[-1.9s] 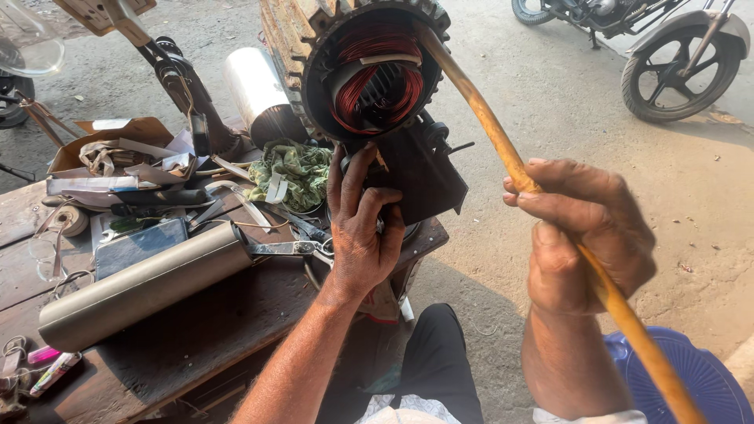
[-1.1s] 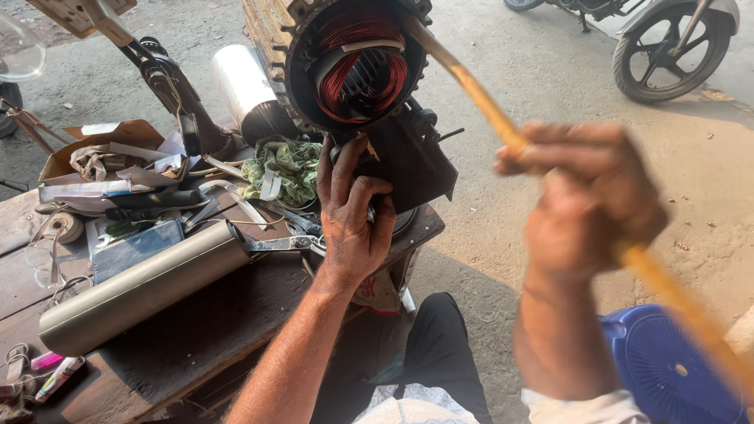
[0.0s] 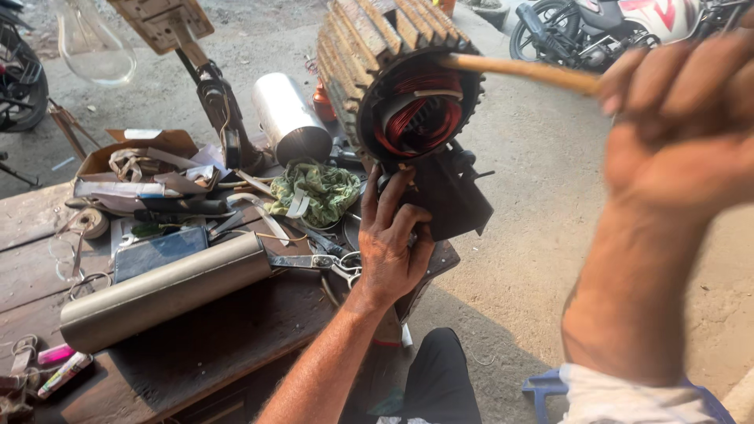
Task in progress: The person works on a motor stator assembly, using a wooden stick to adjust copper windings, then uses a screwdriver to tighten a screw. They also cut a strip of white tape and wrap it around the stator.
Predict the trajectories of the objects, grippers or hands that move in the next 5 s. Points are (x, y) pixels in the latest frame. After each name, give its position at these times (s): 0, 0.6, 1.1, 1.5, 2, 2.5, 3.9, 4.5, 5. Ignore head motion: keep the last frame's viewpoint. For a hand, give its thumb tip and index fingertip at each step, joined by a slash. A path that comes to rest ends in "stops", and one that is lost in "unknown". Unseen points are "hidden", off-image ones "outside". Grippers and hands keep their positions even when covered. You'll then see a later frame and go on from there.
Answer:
wooden stick: (577, 80) (553, 90) (594, 158) (504, 223) (521, 255) (551, 255) (547, 235) (508, 261) (565, 251)
finned motor stator with copper windings: (401, 77) (401, 77) (401, 77) (407, 111) (413, 147) (401, 138) (394, 129) (398, 119) (413, 135)
swivelling metal stator stand: (445, 198) (441, 197) (442, 195) (442, 190) (463, 178) (448, 163) (440, 165) (449, 167) (449, 163)
left hand: (420, 227)/(424, 220) (419, 226)/(421, 216) (416, 226)/(420, 211) (433, 215)/(419, 181) (498, 230)/(476, 181) (493, 213)/(502, 191) (502, 223)/(503, 190) (485, 218)/(490, 204) (497, 223)/(502, 194)
right hand: (630, 88)/(613, 113) (678, 115)/(662, 156) (716, 213)/(708, 245) (585, 298)/(575, 258) (548, 273)/(528, 250) (557, 285)/(511, 250) (637, 327)/(643, 299) (563, 342)/(566, 325) (643, 341)/(657, 329)

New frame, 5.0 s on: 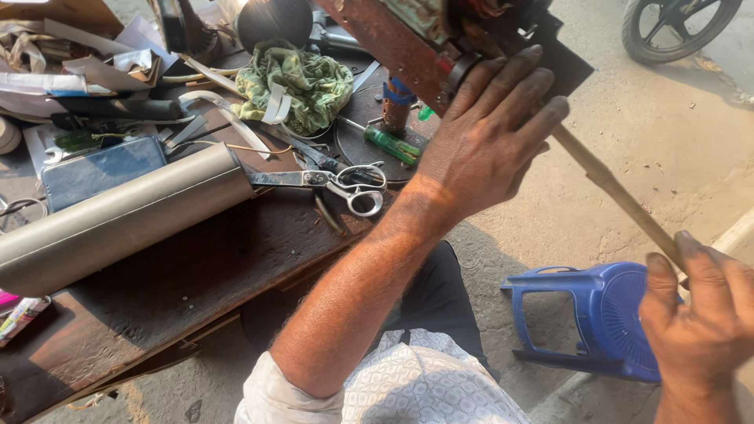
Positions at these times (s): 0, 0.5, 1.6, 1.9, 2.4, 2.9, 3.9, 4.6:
wooden stick: (598, 174) (613, 150) (620, 144) (559, 185) (619, 148) (620, 145) (621, 187) (572, 181)
finned motor stator with copper windings: (448, 14) (451, 0) outside outside (432, 2) outside outside outside
swivelling metal stator stand: (495, 59) (495, 58) (488, 65) (493, 63) (487, 66) (490, 64) (388, 110) (374, 92)
left hand: (546, 143)/(564, 105) (544, 142)/(576, 86) (537, 154)/(591, 83) (539, 145)/(569, 111) (540, 156)/(591, 84) (539, 157)/(585, 89) (327, 133)/(355, 111) (294, 104)/(305, 74)
right hand: (671, 269)/(688, 257) (710, 256)/(706, 243) (725, 224)/(728, 211) (599, 257)/(602, 244) (707, 237)/(711, 223) (687, 236)/(695, 220) (635, 268)/(621, 264) (571, 268)/(555, 261)

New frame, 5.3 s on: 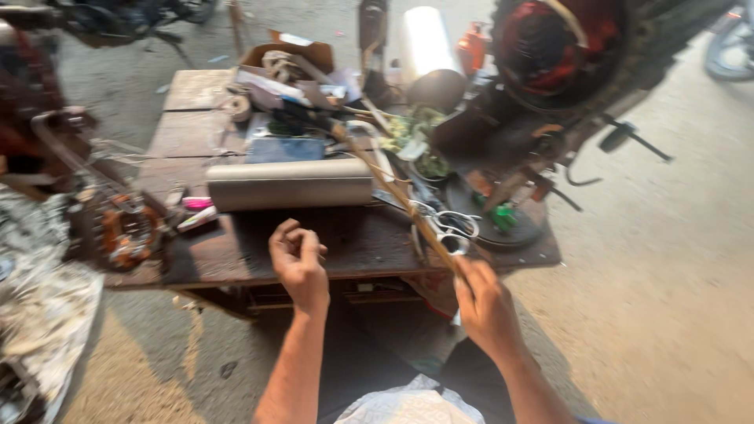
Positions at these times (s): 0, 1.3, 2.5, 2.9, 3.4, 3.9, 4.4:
wooden stick: (398, 194) (386, 128) stops
finned motor stator with copper windings: (589, 49) (607, 31) (555, 70) (628, 10) (591, 88) (578, 80) (607, 63)
left hand: (308, 232)/(295, 221) (612, 81)/outside (567, 68)/(527, 8) (640, 5)/outside (530, 29)/(517, 50) (476, 73)/(460, 60) (495, 100)/(498, 78)
right hand: (460, 281)/(458, 259) (709, 41)/(664, 29) (629, 81)/(617, 82) (730, 1)/(707, 1) (623, 15)/(604, 68) outside/(645, 17) (679, 199)/(683, 202)

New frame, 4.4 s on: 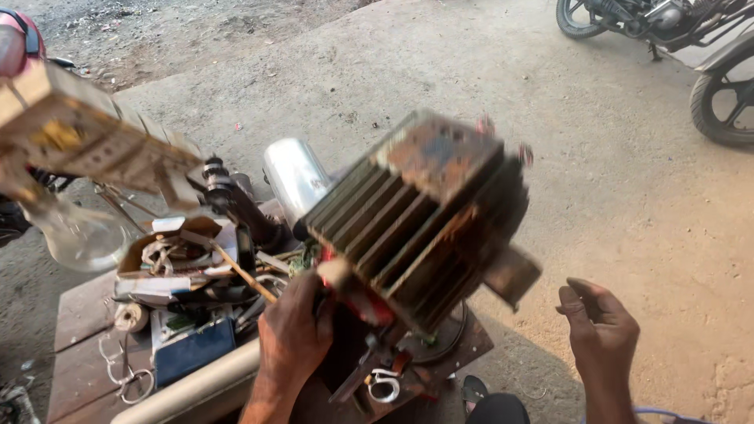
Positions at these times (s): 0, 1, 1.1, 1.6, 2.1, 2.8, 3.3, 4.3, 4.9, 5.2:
finned motor stator with copper windings: (418, 221) (420, 274) (420, 274) (403, 289) (425, 348) (451, 318) (455, 313) (446, 279) (440, 278) (447, 275)
swivelling metal stator stand: hidden (398, 327) (398, 327) (390, 327) (410, 386) stops
green-handled screwdriver: hidden (410, 353) (410, 353) (469, 397) outside (493, 417) outside (532, 370) (488, 389) (519, 379)
left hand: (331, 298)/(321, 274) (315, 372)/(307, 343) (313, 384)/(303, 349) outside/(336, 395) (404, 411)/(388, 395) (416, 300)/(459, 287) (418, 287)/(461, 283) (385, 287)/(433, 283) (377, 290)/(428, 280) (388, 290)/(441, 282)
right hand: (564, 291)/(571, 281) (438, 411)/(443, 397) (422, 374)/(431, 354) (421, 346)/(432, 332) outside outside/(515, 395) outside (529, 391)/(549, 360) (481, 408)/(509, 386) (518, 403)/(531, 375)

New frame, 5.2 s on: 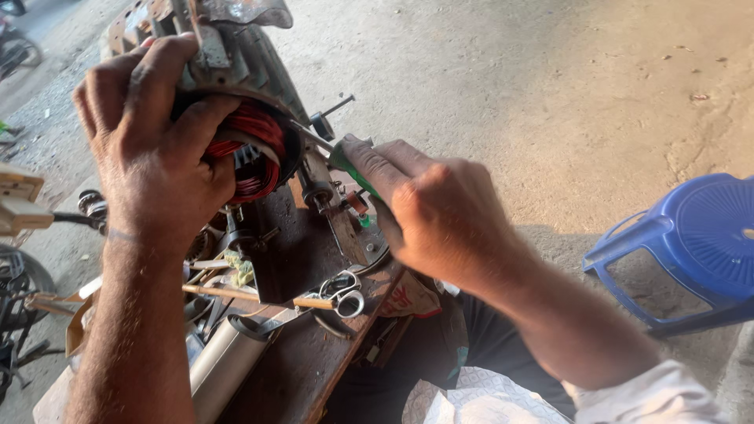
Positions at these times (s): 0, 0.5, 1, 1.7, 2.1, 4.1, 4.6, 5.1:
green-handled screwdriver: (345, 161) (358, 166) (330, 162) (336, 213) (339, 216) hidden hidden (421, 257)
left hand: (208, 163)/(224, 115) (215, 163)/(222, 124) (205, 168)/(213, 120) (220, 169)/(223, 119) (230, 163)/(227, 118) unknown
right hand: (376, 194)/(351, 150) (388, 204)/(362, 153) (356, 209)/(343, 157) (362, 241)/(350, 191) (365, 261)/(359, 197) unknown

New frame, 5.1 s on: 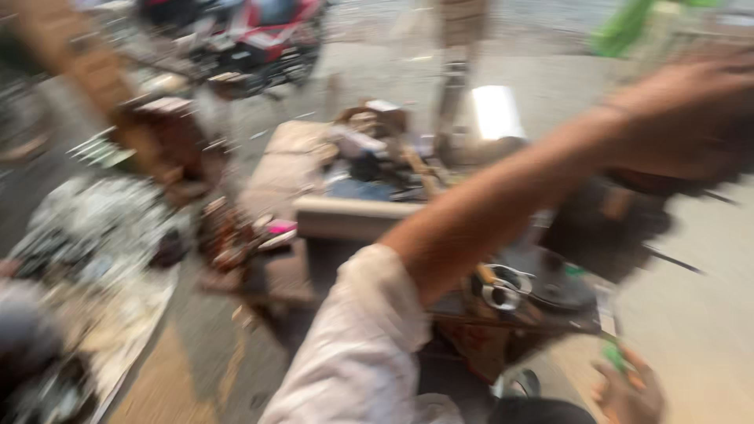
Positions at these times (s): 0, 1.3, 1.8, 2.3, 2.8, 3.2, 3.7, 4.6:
finned motor stator with copper windings: (695, 100) (657, 120) (653, 110) (670, 119) (673, 122) (673, 122) (673, 122) hidden
swivelling metal stator stand: (607, 230) (607, 230) (607, 230) (607, 230) (607, 230) (607, 230) (620, 246) (609, 235)
green-handled screwdriver: (613, 353) (589, 295) (578, 293) (581, 299) stops
left hand: (723, 144)/outside (705, 135)/outside (695, 134)/outside (691, 138)/outside (622, 131)/(668, 87) (542, 253)/(559, 224) (562, 287)/(573, 245) (594, 286)/(586, 243)
right hand: (589, 366)/(603, 348) (570, 309)/(601, 292) (555, 297)/(589, 283) (559, 302)/(594, 294) (596, 305)/(616, 295) (655, 331)/(660, 323) (658, 315)/(664, 304) (598, 242)/(608, 236)

